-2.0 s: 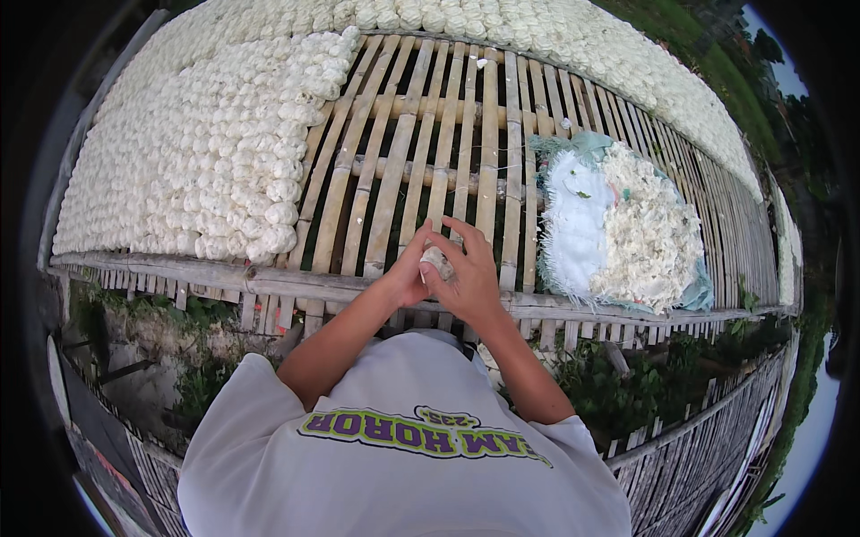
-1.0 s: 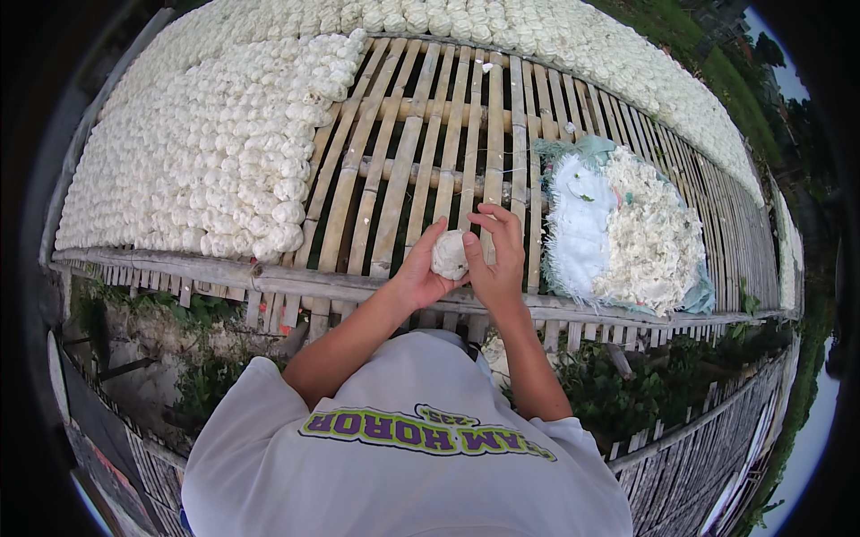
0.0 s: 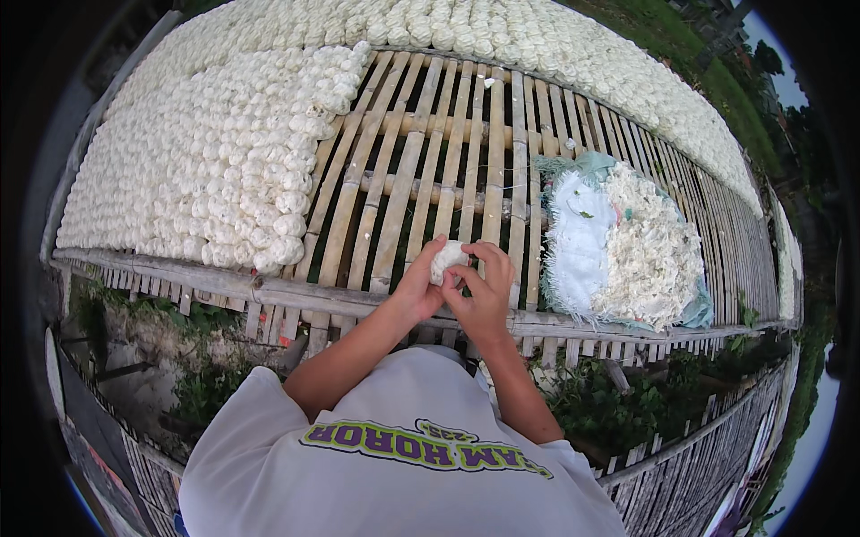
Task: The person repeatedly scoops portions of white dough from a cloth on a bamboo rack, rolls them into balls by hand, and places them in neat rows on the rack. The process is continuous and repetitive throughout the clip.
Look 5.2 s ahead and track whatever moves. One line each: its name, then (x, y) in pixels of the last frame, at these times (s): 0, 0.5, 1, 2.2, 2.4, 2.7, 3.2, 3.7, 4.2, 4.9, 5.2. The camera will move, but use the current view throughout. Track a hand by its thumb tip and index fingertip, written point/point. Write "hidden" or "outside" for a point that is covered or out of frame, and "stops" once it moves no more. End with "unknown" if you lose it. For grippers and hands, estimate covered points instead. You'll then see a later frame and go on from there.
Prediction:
white dough ball: (447, 262) (437, 259) (454, 279) (429, 282) (439, 280) (435, 282) (437, 279) (434, 284) (440, 283) (428, 292) (430, 286)
left hand: (439, 236)/(456, 245) (426, 231)/(444, 242) (433, 235)/(476, 255) (421, 235)/(461, 249) (427, 233)/(468, 250) (418, 235)/(459, 248) (426, 234)/(464, 250) (423, 237)/(463, 256) (414, 234)/(463, 247) (424, 239)/(467, 262) (416, 242)/(459, 254)
right hand: (450, 279)/(454, 272) (487, 272)/(492, 268) (440, 267)/(442, 258) (424, 282)/(425, 259) (421, 285)/(428, 254) (421, 284)/(432, 256) (421, 281)/(432, 256) (420, 278)/(428, 263) (427, 270)/(433, 256) (416, 293)/(420, 277) (415, 281)/(422, 269)

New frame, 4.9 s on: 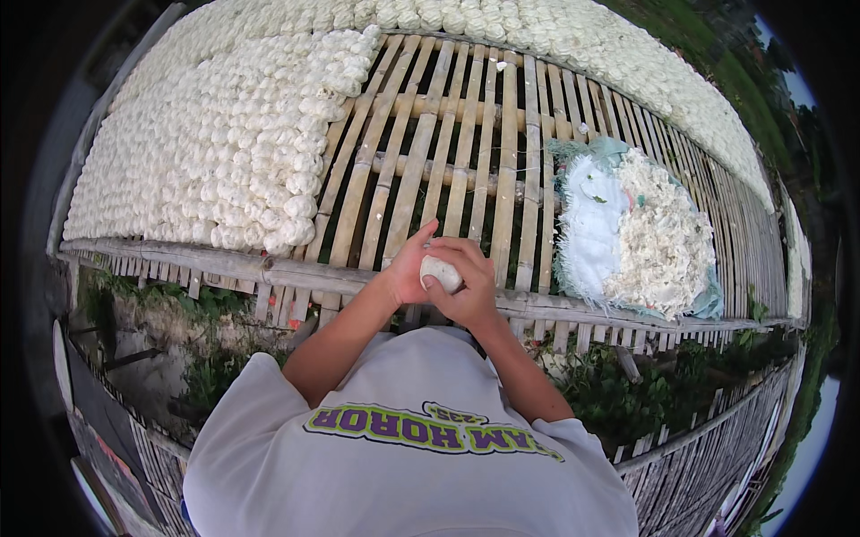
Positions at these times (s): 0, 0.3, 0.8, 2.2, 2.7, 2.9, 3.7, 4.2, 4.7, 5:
white dough ball: (441, 273) (443, 266) (437, 266) (446, 262) (446, 258) (436, 265) (432, 266) (424, 267) (396, 245) (353, 166)
left hand: (437, 219)/(480, 243) (429, 222)/(473, 235) (424, 220)/(465, 234) (421, 219)/(456, 229) (417, 218)/(456, 227) (427, 214)/(467, 232) (417, 217)/(455, 228) (419, 216)/(455, 229) (397, 216)/(413, 234) (366, 160)/(359, 156)
right hand: (429, 273)/(433, 257) (428, 261)/(435, 249) (421, 265)/(429, 253) (424, 258)/(433, 239) (421, 255)/(432, 236) (420, 260)/(430, 239) (417, 263)/(428, 245) (398, 272)/(415, 246) (410, 243)/(433, 207) (472, 271)/(483, 266)

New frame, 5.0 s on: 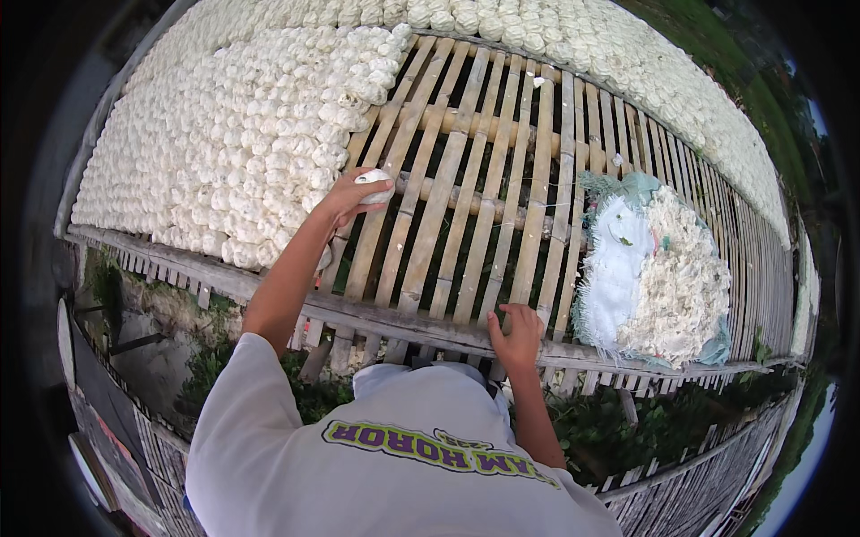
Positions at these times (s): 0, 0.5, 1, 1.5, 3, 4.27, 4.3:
white dough ball: (375, 187) (356, 137) (357, 139) hidden hidden hidden hidden
left hand: (389, 184)/(382, 175) (366, 150)/(355, 131) (367, 151)/(349, 130) (375, 147)/(374, 126) (488, 337)/(497, 322) stops
right hand: (491, 313)/(502, 308) (494, 319)/(503, 316) (492, 320)/(502, 316) (492, 321)/(501, 318) (647, 294)/(662, 283) (634, 274)/(645, 270) (631, 274)/(642, 271)

